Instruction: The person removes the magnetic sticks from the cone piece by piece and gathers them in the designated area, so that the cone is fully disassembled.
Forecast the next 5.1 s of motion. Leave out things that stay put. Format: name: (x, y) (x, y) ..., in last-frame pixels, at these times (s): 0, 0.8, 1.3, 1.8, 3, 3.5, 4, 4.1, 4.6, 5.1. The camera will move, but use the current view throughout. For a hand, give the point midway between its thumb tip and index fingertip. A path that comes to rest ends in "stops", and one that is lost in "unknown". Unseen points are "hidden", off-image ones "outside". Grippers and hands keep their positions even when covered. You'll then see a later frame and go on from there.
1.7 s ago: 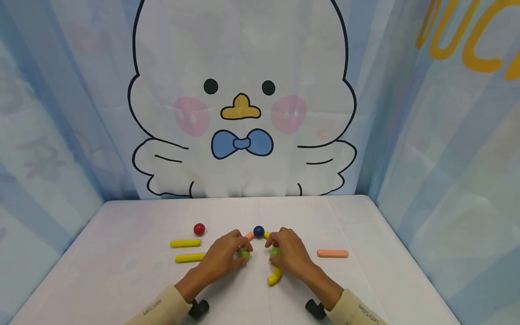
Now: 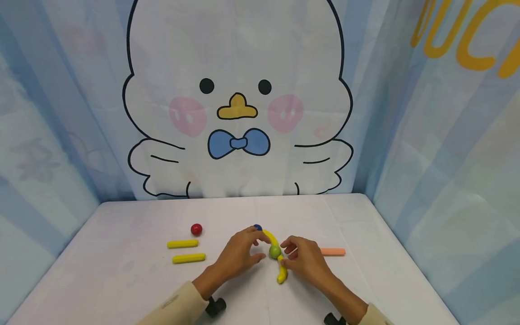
curved yellow magnetic stick: (284, 271) (283, 271) (289, 277) (313, 274) (342, 276) stops
green magnetic ball: (275, 252) (275, 252) (275, 253) (275, 253) (275, 255) (273, 256) (267, 257) (265, 256) (261, 253) (260, 255)
curved yellow magnetic stick: (271, 237) hidden hidden hidden hidden (270, 238) (277, 244) (279, 245) (277, 250) (275, 254)
dark blue magnetic ball: (258, 227) (258, 227) (258, 227) (258, 227) (257, 230) (259, 231) (272, 231) (276, 231) (280, 234) (280, 235)
curved pink magnetic stick: (244, 234) (241, 235) (241, 235) (241, 235) (243, 236) (243, 235) (259, 227) (262, 225) (271, 224) (269, 225)
green magnetic ball: (236, 249) (234, 249) (234, 249) (234, 249) (235, 249) (234, 248) (245, 232) (248, 228) (257, 223) (255, 225)
left hand: (269, 249) (280, 250) (279, 251) (279, 251) (281, 254) (279, 256) (275, 257) (274, 258) (269, 253) (268, 256)
right hand: (281, 254) (281, 261) (285, 267) (309, 264) (337, 267) (330, 260) (316, 257) (314, 258) (293, 250) (278, 237)

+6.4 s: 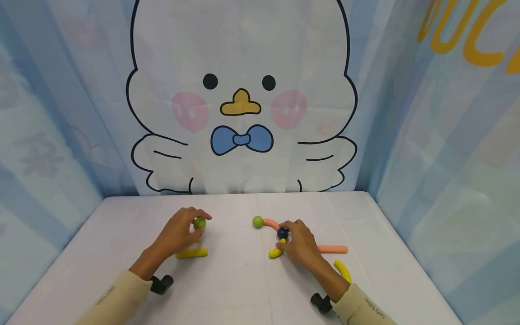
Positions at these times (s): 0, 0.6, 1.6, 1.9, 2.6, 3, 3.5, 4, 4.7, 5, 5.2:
green magnetic ball: (199, 223) (180, 214) (183, 219) (182, 223) stops
curved yellow magnetic stick: (277, 252) (277, 251) (277, 252) (277, 252) (276, 251) (275, 249) (275, 249) (275, 249) (280, 252) (288, 244) (295, 243)
dark blue magnetic ball: (283, 233) (282, 233) (283, 233) (282, 233) (276, 232) (272, 231) (272, 231) (270, 232) (268, 235) (264, 235) (264, 235)
curved pink magnetic stick: (271, 223) (271, 223) (271, 223) (271, 223) (263, 226) (258, 226) (258, 226) (262, 227) hidden hidden hidden
green magnetic ball: (258, 222) (257, 221) (257, 222) (257, 222) (248, 228) (244, 231) (244, 231) (244, 226) (244, 220) stops
left hand: (210, 224) (190, 213) (192, 218) (190, 223) (187, 222) (203, 209) (247, 224) (270, 229) (273, 234) stops
right hand: (279, 234) (279, 234) (279, 235) (278, 235) (275, 233) (274, 232) (277, 237) (277, 240) (278, 243) (287, 238) (294, 236)

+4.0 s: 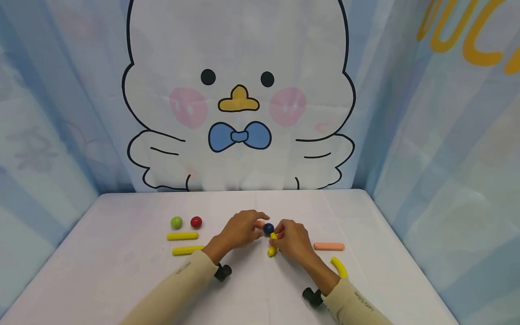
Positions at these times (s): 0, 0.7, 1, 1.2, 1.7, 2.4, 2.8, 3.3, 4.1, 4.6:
curved yellow magnetic stick: (273, 246) (278, 250) (286, 241) (292, 240) (308, 250) (321, 267) (323, 271) stops
dark blue magnetic ball: (268, 229) (266, 232) (262, 232) (262, 232) (259, 233) (256, 233) (256, 233) (255, 233) (254, 237) (253, 240)
green magnetic ball: (242, 224) (242, 217) (242, 214) (243, 214) (256, 210) (257, 210) (258, 211) (258, 212) (258, 214) (259, 217)
left hand: (268, 226) (271, 231) (271, 233) (270, 235) (269, 232) (265, 232) (265, 233) (263, 235) (262, 238) (261, 242)
right hand: (274, 237) (275, 240) (285, 235) (292, 233) (307, 241) (318, 256) (322, 261) (304, 246) (269, 221) (263, 218)

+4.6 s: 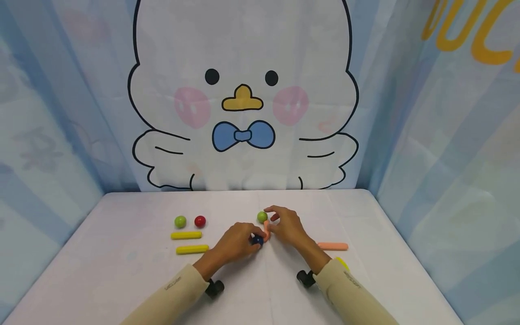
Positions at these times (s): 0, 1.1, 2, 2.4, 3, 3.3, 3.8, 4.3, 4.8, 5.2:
dark blue magnetic ball: (257, 239) (225, 228) (194, 207) stops
curved pink magnetic stick: (267, 231) (266, 235) (267, 234) (266, 235) (266, 234) (266, 234) (264, 236) (262, 239) (259, 247) (266, 247)
green magnetic ball: (262, 217) (262, 219) (262, 219) (261, 219) (262, 220) (261, 220) (255, 223) (252, 227) stops
left hand: (265, 241) (233, 230) (201, 207) (201, 208) (200, 209) (201, 203) (234, 211) (255, 225) stops
right hand: (267, 217) (265, 219) (265, 219) (265, 219) (265, 219) (264, 219) (262, 222) (261, 231) (255, 240) (260, 241)

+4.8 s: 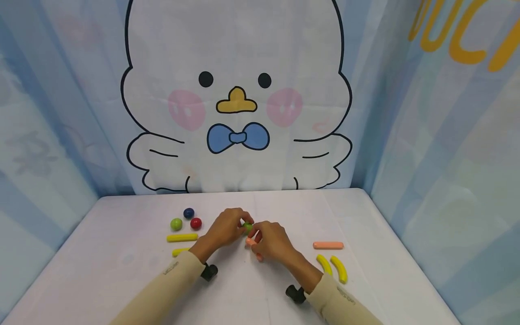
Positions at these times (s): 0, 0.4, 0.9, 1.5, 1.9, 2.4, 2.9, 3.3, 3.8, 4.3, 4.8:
curved pink magnetic stick: (255, 248) (261, 248) (288, 245) (322, 246) (338, 250) (351, 260) (355, 269) stops
green magnetic ball: (248, 228) (248, 229) (248, 228) (247, 228) (248, 228) (248, 229) (248, 229) (255, 233) (280, 238) (307, 232) (315, 229)
left hand: (252, 226) (252, 226) (252, 226) (252, 226) (251, 226) (252, 227) (253, 228) (260, 231) (284, 235) (311, 231) (319, 228)
right hand: (251, 241) (256, 242) (280, 237) (314, 239) (332, 244) (347, 254) (350, 260) stops

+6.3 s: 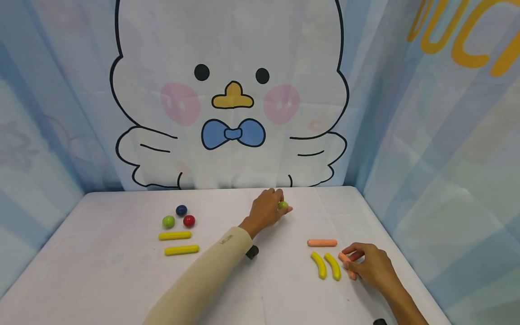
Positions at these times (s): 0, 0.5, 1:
green magnetic ball: (283, 206) (255, 202) (223, 202)
left hand: (288, 206) (260, 202) (229, 202)

